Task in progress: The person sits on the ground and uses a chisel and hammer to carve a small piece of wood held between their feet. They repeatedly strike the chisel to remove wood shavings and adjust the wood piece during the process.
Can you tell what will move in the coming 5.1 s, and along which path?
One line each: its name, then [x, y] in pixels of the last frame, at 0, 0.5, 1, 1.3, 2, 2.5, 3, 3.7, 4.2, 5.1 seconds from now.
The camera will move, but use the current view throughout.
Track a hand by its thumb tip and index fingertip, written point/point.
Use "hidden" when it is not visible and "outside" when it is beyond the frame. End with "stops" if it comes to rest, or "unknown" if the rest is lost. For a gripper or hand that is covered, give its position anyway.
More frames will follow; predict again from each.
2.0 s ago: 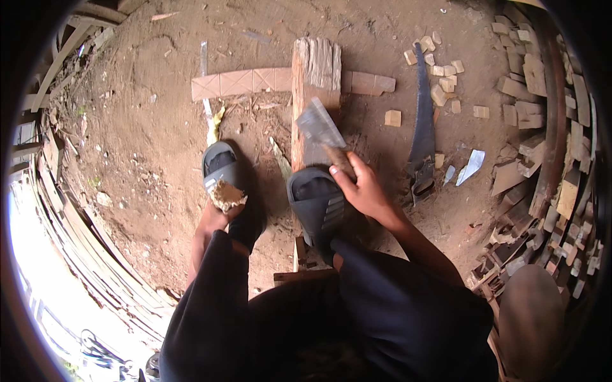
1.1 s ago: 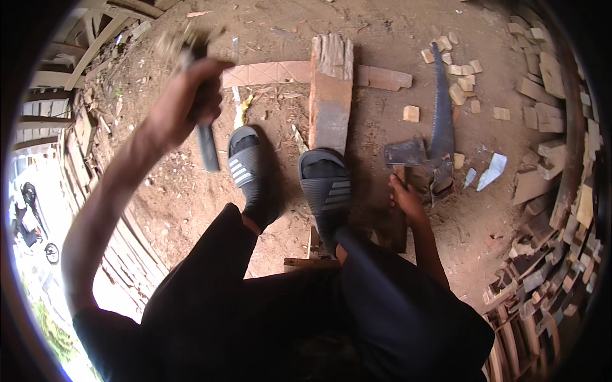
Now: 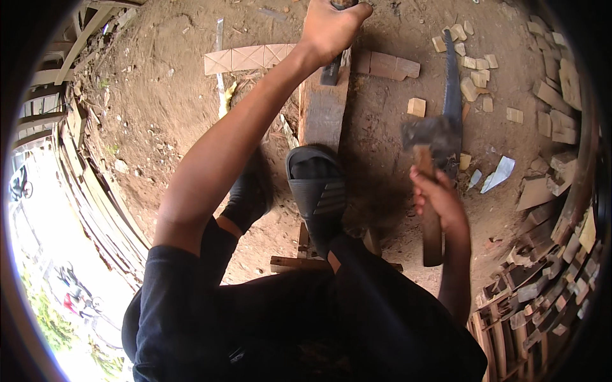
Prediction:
chisel with frayed wooden handle: [336, 43] [341, 38] [339, 39] [353, 41] [336, 41] [339, 40] [340, 44] stops
hatchet with wooden handle: [427, 181] [496, 39] [488, 20] [519, 29] [484, 24] [495, 28] [507, 28] [481, 28] [490, 27] [522, 22]
left hand: [362, 7]/[353, 20] [369, 13]/[357, 27] [366, 9]/[359, 24] [373, 8]/[367, 21] [362, 9]/[357, 19] [362, 3]/[357, 17] [365, 2]/[357, 15] [359, 4]/[352, 19] stops
right hand: [414, 171]/[415, 170] [450, 18]/outside [454, 8]/outside outside [434, 7]/outside outside outside outside [426, 5]/outside outside

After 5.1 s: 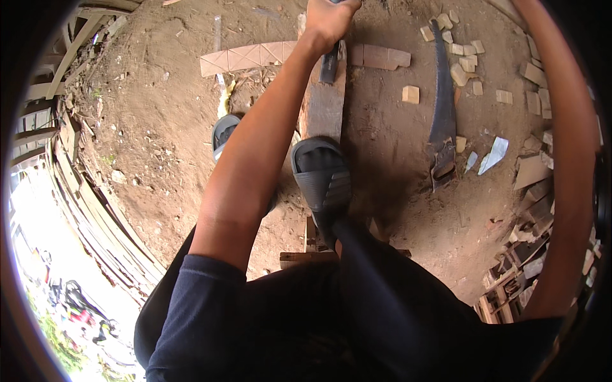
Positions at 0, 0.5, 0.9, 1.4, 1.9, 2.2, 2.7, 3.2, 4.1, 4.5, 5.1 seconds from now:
chisel with frayed wooden handle: [332, 41] [331, 40] [332, 41] [332, 42] [341, 40] [331, 42] [265, 48] [136, 139] [319, 31] [324, 41] [320, 42]
hatchet with wooden handle: [505, 10] [515, 10] [499, 15] [483, 16] [470, 21] [456, 26] [400, 162] [387, 157] [397, 165] [401, 165] [440, 93]
left hand: [354, 2]/[346, 17] [350, 1]/[345, 15] [354, 2]/[343, 18] [353, 3]/[347, 18] [356, 12]/[347, 24] [350, 15]/[342, 28] [306, 43]/[287, 52] [181, 88]/[170, 115] outside/[334, 13] [347, 0]/[342, 12] [345, 2]/[341, 12]
right hand: outside outside outside outside outside outside/[407, 1] [388, 155]/[391, 160] [381, 148]/[383, 154] [389, 147]/[383, 150] [390, 145]/[386, 150] [413, 83]/[417, 73]

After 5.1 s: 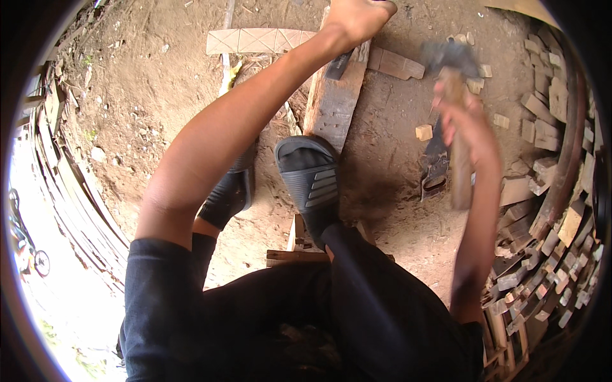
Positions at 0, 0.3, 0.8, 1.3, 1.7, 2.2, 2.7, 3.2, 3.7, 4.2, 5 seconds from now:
hatchet with wooden handle: [456, 115] [484, 47] [478, 39] [478, 42] [489, 44] [482, 39] [468, 36] [471, 36] [488, 50] [490, 57] [512, 56]
left hand: [386, 5]/[377, 13] [385, 3]/[377, 13] [379, 2]/[371, 15] [372, 0]/[364, 13] [377, 3]/[368, 15] [380, 4]/[372, 10] [378, 8]/[371, 15] [375, 8]/[367, 13] [376, 10]/[368, 16] [379, 12]/[371, 21] [376, 10]/[375, 20]
right hand: [433, 100]/[436, 90] [454, 14]/outside [448, 11]/outside [434, 3]/outside [449, 2]/outside outside outside [443, 14]/outside [449, 15]/[436, 0] outside outside

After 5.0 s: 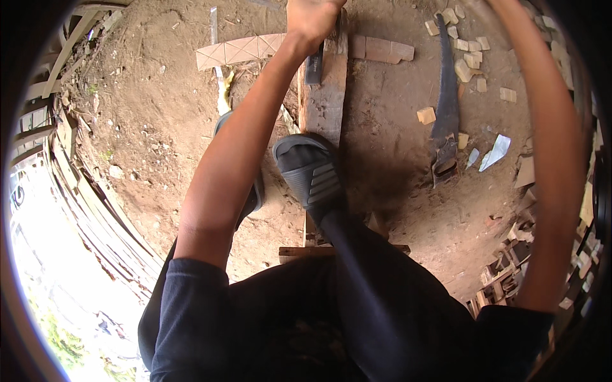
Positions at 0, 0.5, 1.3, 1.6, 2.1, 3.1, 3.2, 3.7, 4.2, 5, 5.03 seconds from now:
chisel with frayed wooden handle: [317, 42] [308, 41] [314, 41] [317, 44] [310, 44] [236, 79] [240, 78] [256, 77] [418, 109] [323, 20] [323, 20]
hatchet with wooden handle: [483, 11] [434, 16] [441, 21] [466, 21] [427, 19] [385, 154] [382, 157] [387, 153] [383, 180] [398, 155] [400, 154]
left hand: outside/[336, 10] outside/[327, 9] [339, 5]/[337, 15] [335, 5]/[333, 15] [338, 7]/[326, 22] [262, 73]/[247, 81] [269, 79]/[248, 85] [280, 74]/[263, 82] [432, 114]/[431, 99] outside/[341, 11] outside/[341, 11]
right hand: outside outside outside outside [410, 26]/[404, 12] [373, 155]/[372, 154] [374, 154]/[369, 154] [377, 161]/[372, 162] [382, 158]/[377, 159] [385, 146]/[387, 145] [388, 145]/[390, 144]

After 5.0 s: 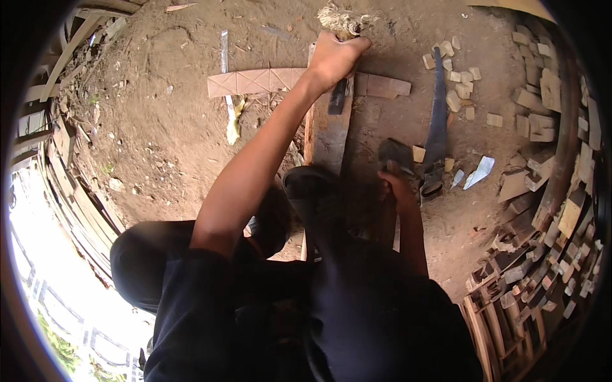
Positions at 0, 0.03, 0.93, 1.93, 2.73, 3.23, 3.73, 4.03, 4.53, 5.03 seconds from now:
chisel with frayed wooden handle: [341, 62] [341, 62] [335, 63] [356, 66] [345, 67] [342, 66] [330, 68] [344, 68] stops
hatchet with wooden handle: [392, 181] [394, 180] [479, 58] [513, 56] [446, 49] [457, 52] [427, 33] [458, 41] [450, 37] [456, 50]
left hand: [367, 43]/[359, 56] [368, 43]/[359, 56] [377, 48]/[366, 57] [379, 47]/[370, 56] [371, 47]/[365, 54] [366, 46]/[358, 55] [361, 44]/[352, 56] [370, 47]/[362, 59] stops
right hand: [381, 173]/[383, 172] [384, 173]/[386, 171] outside/[426, 6] outside [406, 22]/[393, 19] [407, 28]/[391, 26] [386, 18]/[382, 21] outside/[399, 1] outside [406, 4]/outside

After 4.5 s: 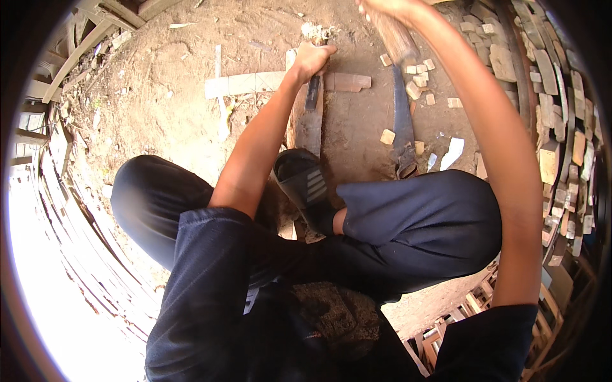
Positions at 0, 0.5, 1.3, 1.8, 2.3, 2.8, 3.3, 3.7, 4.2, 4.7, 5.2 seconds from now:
chisel with frayed wooden handle: [316, 67] [317, 67] [308, 67] [315, 67] [319, 66] [309, 68] [320, 73] [335, 68] [324, 79] [290, 99] [262, 100]
hatchet with wooden handle: [387, 24] [391, 30] [363, 18] [353, 16] [382, 6] outside outside [441, 6] [392, 13] [386, 119] [367, 147]
left hand: [337, 50]/[333, 58] [337, 50]/[330, 61] [332, 49]/[325, 58] [335, 48]/[328, 59] [337, 48]/[329, 60] [340, 48]/[332, 59] [343, 54]/[335, 66] [350, 52]/[342, 61] [344, 61]/[335, 68] [318, 107]/[291, 105] [290, 96]/[275, 103]
right hand: outside [352, 6]/[347, 4] [347, 8]/[350, 17] [346, 11]/[349, 24] outside/[352, 8] outside outside outside [388, 9]/[385, 18] [396, 127]/[390, 130] [363, 151]/[349, 154]

